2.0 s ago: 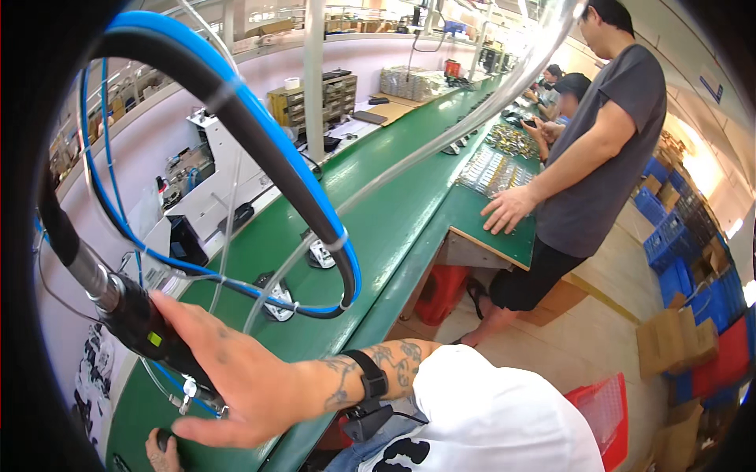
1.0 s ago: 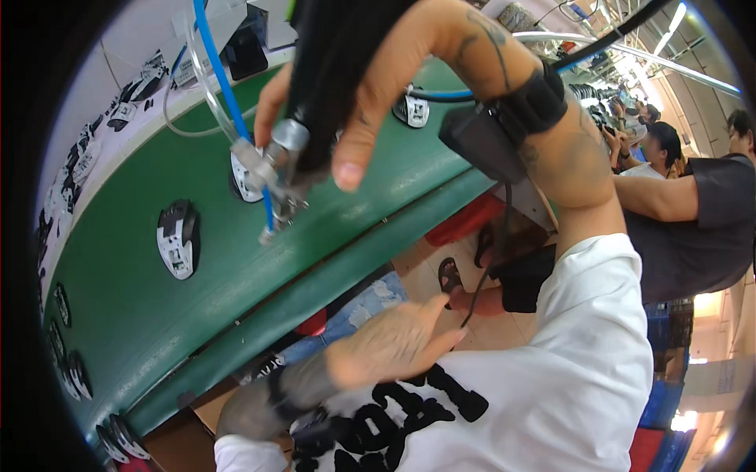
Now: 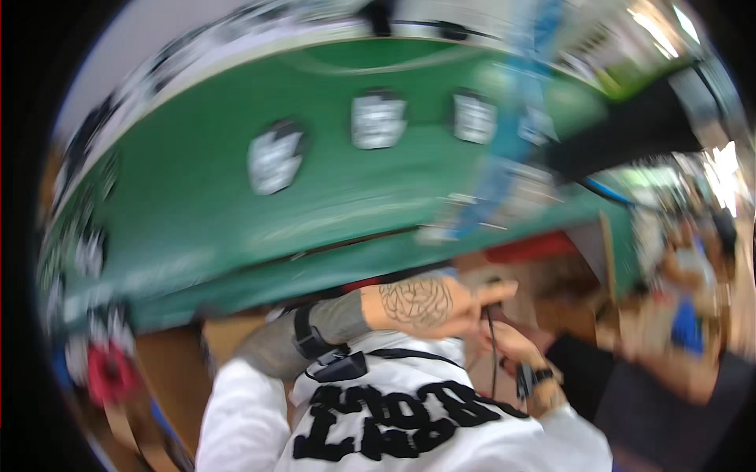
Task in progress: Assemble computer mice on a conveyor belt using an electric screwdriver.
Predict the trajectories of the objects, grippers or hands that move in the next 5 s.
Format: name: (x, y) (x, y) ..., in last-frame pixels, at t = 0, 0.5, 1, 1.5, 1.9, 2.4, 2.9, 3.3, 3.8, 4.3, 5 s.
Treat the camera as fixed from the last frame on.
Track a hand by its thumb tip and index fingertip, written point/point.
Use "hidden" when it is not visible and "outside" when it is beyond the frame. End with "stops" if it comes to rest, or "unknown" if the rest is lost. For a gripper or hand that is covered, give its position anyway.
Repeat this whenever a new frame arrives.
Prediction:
black electric screwdriver: (608, 136) (608, 136) (608, 136) (608, 136) (608, 136) (608, 136) (608, 136) (608, 136) (608, 136) (608, 136) (556, 51)
black cable: (491, 336) (258, 414) (270, 425) (301, 424) (270, 396) (272, 401) (241, 457) (248, 465) (273, 451) (274, 425) hidden
black and silver mouse: (276, 157) (276, 157) (276, 157) (276, 157) (276, 157) (276, 157) (276, 157) (276, 157) (276, 157) (276, 157) (359, 128)
left hand: (471, 324)/(499, 297) (351, 441)/(353, 442) (339, 414)/(352, 414) (345, 410)/(355, 412) (291, 412)/(294, 422) (297, 390)/(310, 400) (209, 440)/(218, 441) (207, 454)/(214, 452) (241, 432)/(253, 441) (248, 408)/(244, 419) (379, 143)/(358, 106)
right hand: (483, 329)/(482, 343) (505, 293)/(508, 308) (532, 280)/(532, 292) (596, 212)/(596, 225) (565, 225)/(566, 236) (543, 225)/(545, 233) (505, 213)/(509, 219) (489, 218)/(492, 221) (532, 217)/(532, 219) (566, 250)/(568, 253) (527, 48)/(545, 14)

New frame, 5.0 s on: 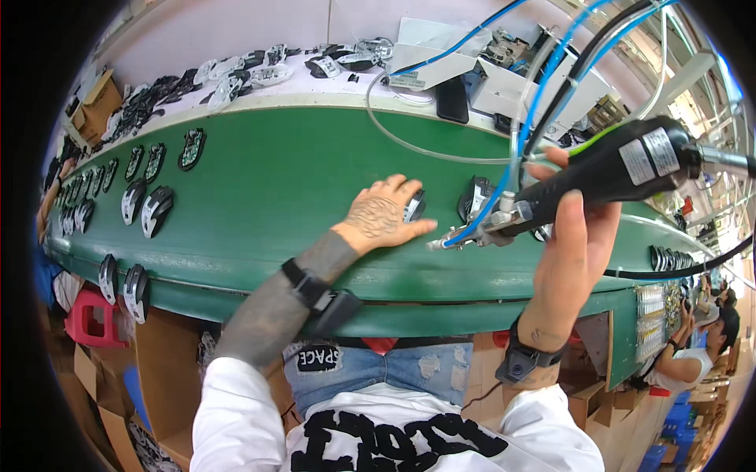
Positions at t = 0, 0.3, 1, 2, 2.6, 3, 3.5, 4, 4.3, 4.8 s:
black electric screwdriver: (591, 177) (591, 126) (399, 66) (379, 72) (354, 103) (333, 104) (312, 102) (336, 104) (278, 101) (298, 67)
black and silver mouse: (410, 205) (372, 175) (387, 199) (393, 205) (348, 167) (347, 167) (345, 168) (361, 182) (350, 180) (426, 231)
left hand: (425, 224)/(414, 185) (368, 152)/(390, 147) (373, 169)/(401, 159) (389, 177)/(412, 167) (338, 146)/(358, 133) (339, 146)/(360, 132) (339, 148)/(357, 136) (360, 162)/(377, 150) (355, 161)/(371, 149) (307, 181)/(297, 146)
right hand: (569, 193)/(589, 149) (621, 167)/(605, 133) (652, 137)/(617, 105) (650, 147)/(622, 124) (660, 157)/(618, 121) (646, 153)/(596, 102) (651, 161)/(604, 111) (651, 161)/(608, 110) (636, 155)/(592, 109) (607, 129)/(571, 100)

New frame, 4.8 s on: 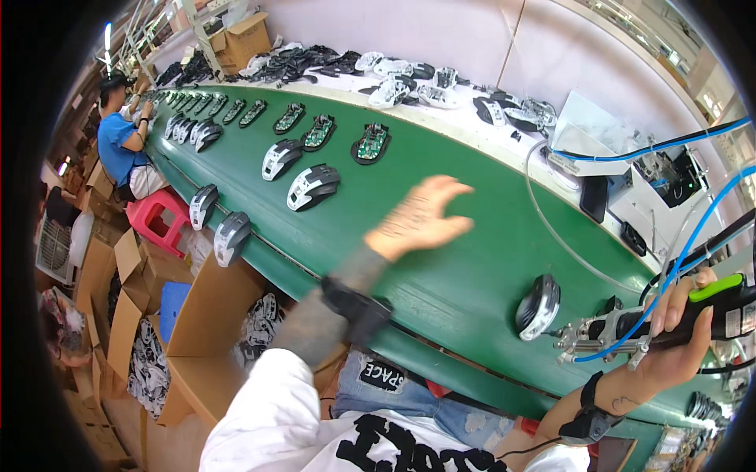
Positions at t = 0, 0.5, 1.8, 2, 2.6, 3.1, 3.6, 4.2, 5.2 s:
black electric screwdriver: (667, 324) (681, 319) (681, 335) (677, 328) (679, 321) (686, 327) (674, 313) (671, 316) (670, 318)
black and silver mouse: (312, 188) (375, 139) (386, 150) stops
black and silver mouse: (281, 158) (281, 158) (292, 151) (308, 125) (336, 130) (513, 226) (525, 272) (526, 278) (525, 284)
left hand: (456, 223)/(457, 186) (377, 144)/(361, 122) (304, 164)/(291, 140) (321, 140)/(304, 119) (351, 134)/(341, 116) (506, 206)/(500, 183) (517, 249)/(529, 232) (515, 256)/(535, 240) (519, 258)/(538, 252)
right hand: (710, 307)/(699, 270) (702, 310)/(698, 270) (702, 324)/(703, 290) (703, 316)/(702, 283) (694, 309)/(697, 277) (733, 333)/(734, 299) (727, 323)/(723, 286) (727, 330)/(725, 292) (723, 338)/(726, 304)

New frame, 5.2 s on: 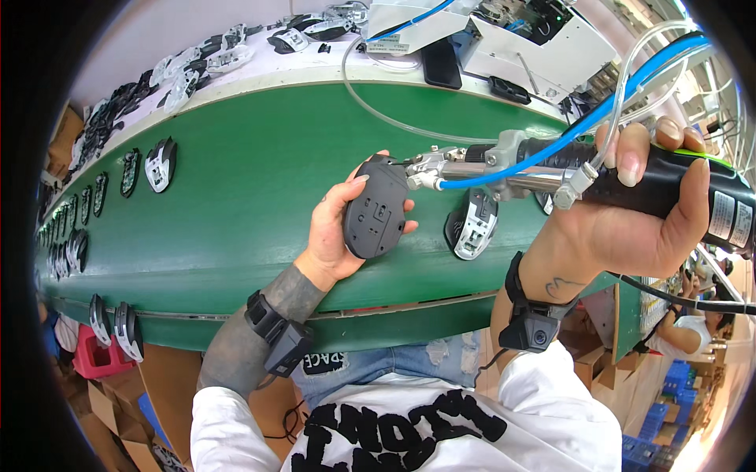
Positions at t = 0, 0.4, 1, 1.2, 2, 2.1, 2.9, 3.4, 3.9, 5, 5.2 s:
black electric screwdriver: (602, 175) (606, 183) (557, 210) (558, 208) (575, 216) (581, 225) (551, 229) (602, 219) (606, 202) (578, 176) (576, 175)
black and silver mouse: (161, 164) (161, 164) (161, 164) (161, 164) (161, 164) (161, 164) (161, 164) (161, 164) (170, 173) (307, 198) (305, 200)
black and silver mouse: (377, 206) (378, 213) (318, 180) (313, 180) (312, 179) (319, 180) (335, 193) (388, 197) stops
left hand: (361, 179)/(388, 158) (366, 184)/(397, 161) (310, 149)/(328, 127) (306, 150)/(326, 123) (309, 148)/(320, 128) (315, 149)/(326, 128) (331, 162)/(344, 138) (364, 155)/(355, 134) (214, 142)/(194, 134) (349, 172)/(377, 146) (348, 171)/(377, 145)
right hand: (704, 189)/(690, 138) (715, 201)/(702, 155) (723, 241)/(712, 169) (719, 236)/(706, 151) (737, 250)/(728, 139) (738, 268)/(734, 165) (721, 283)/(720, 181) (702, 206)/(669, 93) (630, 169)/(623, 106) (725, 200)/(714, 143) (727, 205)/(717, 146)

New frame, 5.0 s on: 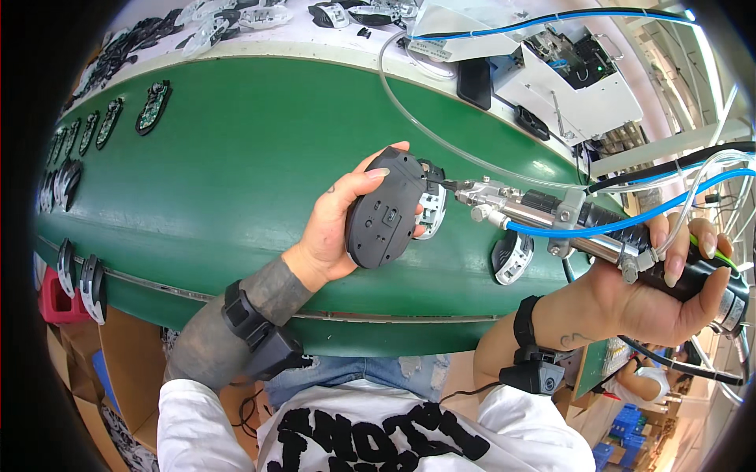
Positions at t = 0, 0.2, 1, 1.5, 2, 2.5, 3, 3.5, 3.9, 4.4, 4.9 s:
black electric screwdriver: (608, 236) (609, 235) (615, 245) (614, 243) (613, 251) (581, 273) (599, 284) (574, 281) (603, 289) (642, 281) (664, 283)
black and silver mouse: (385, 208) (384, 208) (386, 219) (390, 225) (359, 193) (342, 178) (340, 176) (368, 194) (368, 180) (380, 199) (380, 199)
black and silver mouse: (92, 288) (92, 288) (92, 288) (92, 288) (92, 288) (92, 288) (92, 288) (92, 288) (92, 288) (92, 288) (114, 186)
left hand: (377, 171)/(407, 149) (378, 169)/(408, 148) (382, 179)/(415, 155) (387, 182)/(417, 166) (362, 154)/(381, 139) (327, 132)/(358, 109) (333, 136)/(349, 121) (360, 154)/(380, 137) (392, 198)/(390, 154) (235, 211)/(216, 155) (133, 167)/(122, 145)
right hand: (724, 287)/(729, 242) (725, 292)/(732, 246) (724, 294)/(728, 252) (725, 302)/(733, 255) (726, 314)/(734, 266) (719, 339)/(736, 268) (725, 359)/(741, 302) (718, 350)/(730, 290) (705, 312)/(710, 246) (694, 277)/(694, 222) (699, 280)/(697, 206)

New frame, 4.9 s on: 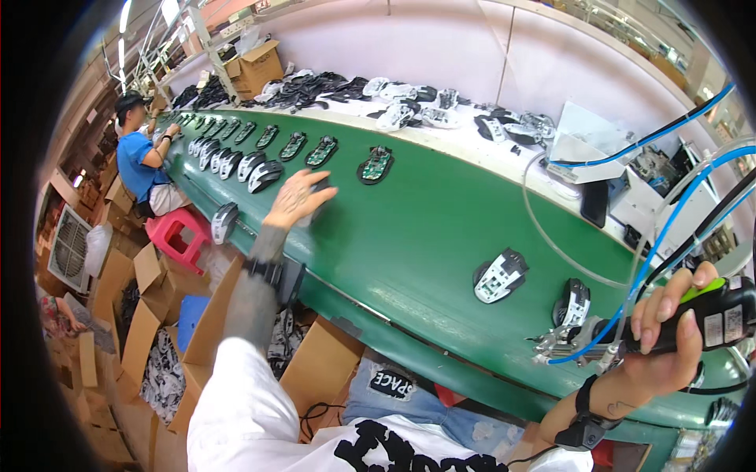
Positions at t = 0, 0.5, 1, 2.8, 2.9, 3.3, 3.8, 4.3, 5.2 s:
black electric screwdriver: (667, 327) (679, 317) (660, 311) (664, 296) (670, 303) (687, 339) (658, 318) (652, 318) (651, 314)
black and silver mouse: (312, 198) (385, 165) (391, 171) (379, 183) (394, 181) (508, 261) (517, 283) (517, 288) (511, 275)
left hand: (330, 194)/(322, 174) (399, 163)/(390, 150) (402, 175)/(397, 157) (392, 170)/(388, 156) (401, 176)/(395, 160) (511, 238)/(520, 235) (517, 264)/(534, 254) (521, 268)/(539, 259) (509, 257)/(530, 245)
right hand: (690, 316)/(697, 269) (685, 314)/(693, 275) (683, 307)/(690, 269) (644, 289)/(663, 256) (648, 294)/(668, 261) (708, 330)/(719, 301) (723, 342)/(732, 300) (721, 349)/(729, 298) (723, 340)/(731, 294)

